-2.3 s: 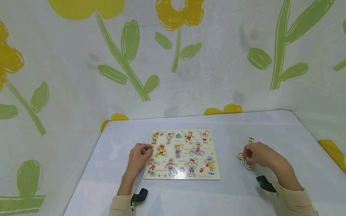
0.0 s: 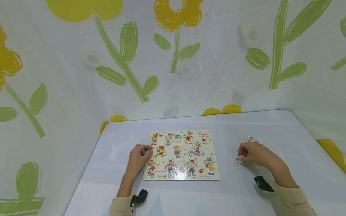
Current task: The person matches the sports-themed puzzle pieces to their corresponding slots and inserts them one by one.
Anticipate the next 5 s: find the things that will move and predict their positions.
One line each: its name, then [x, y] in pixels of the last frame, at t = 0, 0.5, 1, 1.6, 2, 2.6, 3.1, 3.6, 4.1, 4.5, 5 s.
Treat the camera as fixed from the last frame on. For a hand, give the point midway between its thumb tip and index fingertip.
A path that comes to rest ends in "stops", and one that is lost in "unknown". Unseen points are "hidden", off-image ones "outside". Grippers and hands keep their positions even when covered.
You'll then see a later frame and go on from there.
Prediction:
cyclist puzzle piece: [242, 157] [242, 157] [241, 156] [237, 155] [234, 154] [228, 152] [223, 151] [217, 151] [210, 151] [206, 152] [200, 151]
right hand: [241, 159] [241, 159] [240, 159] [237, 156] [233, 155] [226, 153] [220, 152] [215, 152] [209, 153] [205, 154] [200, 152]

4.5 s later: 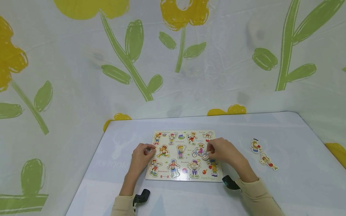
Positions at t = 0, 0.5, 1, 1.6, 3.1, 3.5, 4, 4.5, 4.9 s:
cyclist puzzle piece: [209, 153] [203, 152] [200, 151] stops
right hand: [208, 155] [203, 153] [199, 152] [198, 153] [202, 156] [215, 152] [229, 149] [243, 147] [251, 146]

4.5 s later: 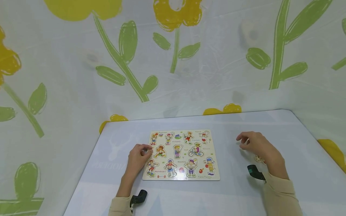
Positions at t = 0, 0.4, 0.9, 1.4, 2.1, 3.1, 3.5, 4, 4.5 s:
blue-helmeted boxer puzzle piece: [250, 144] [250, 144] [251, 144] [244, 143] [244, 143] [235, 145] [230, 149] [224, 153] [217, 159]
right hand: [238, 145] [246, 144] [249, 145] [246, 142] [243, 144] [234, 147] [229, 150] [223, 153] [215, 159]

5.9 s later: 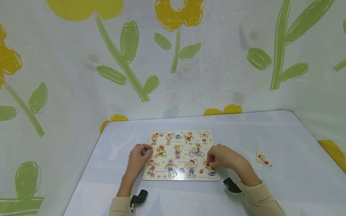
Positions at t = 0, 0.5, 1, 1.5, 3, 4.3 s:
right hand: [209, 167] [208, 169] [209, 170] [209, 169] [250, 160] [263, 165]

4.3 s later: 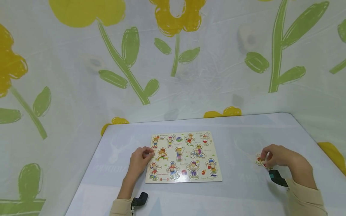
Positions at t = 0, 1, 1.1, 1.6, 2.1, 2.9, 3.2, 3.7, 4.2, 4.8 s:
red-clad gymnast puzzle piece: [262, 161] [258, 158] [258, 157] [257, 156] [257, 156] [253, 154] [245, 151] [235, 148] [223, 144] [216, 143]
right hand: [263, 164] [260, 160] [259, 159] [258, 158] [258, 159] [254, 158] [245, 154] [236, 152] [223, 146] [216, 143]

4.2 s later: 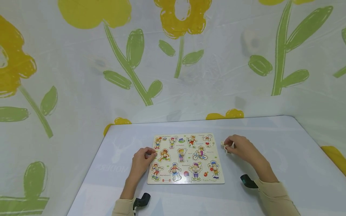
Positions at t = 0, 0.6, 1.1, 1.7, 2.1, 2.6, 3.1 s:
red-clad gymnast puzzle piece: [226, 146] [219, 144] [214, 142] [208, 142] stops
right hand: [225, 148] [218, 145] [212, 143] [206, 142] [205, 141] [205, 142] [212, 139]

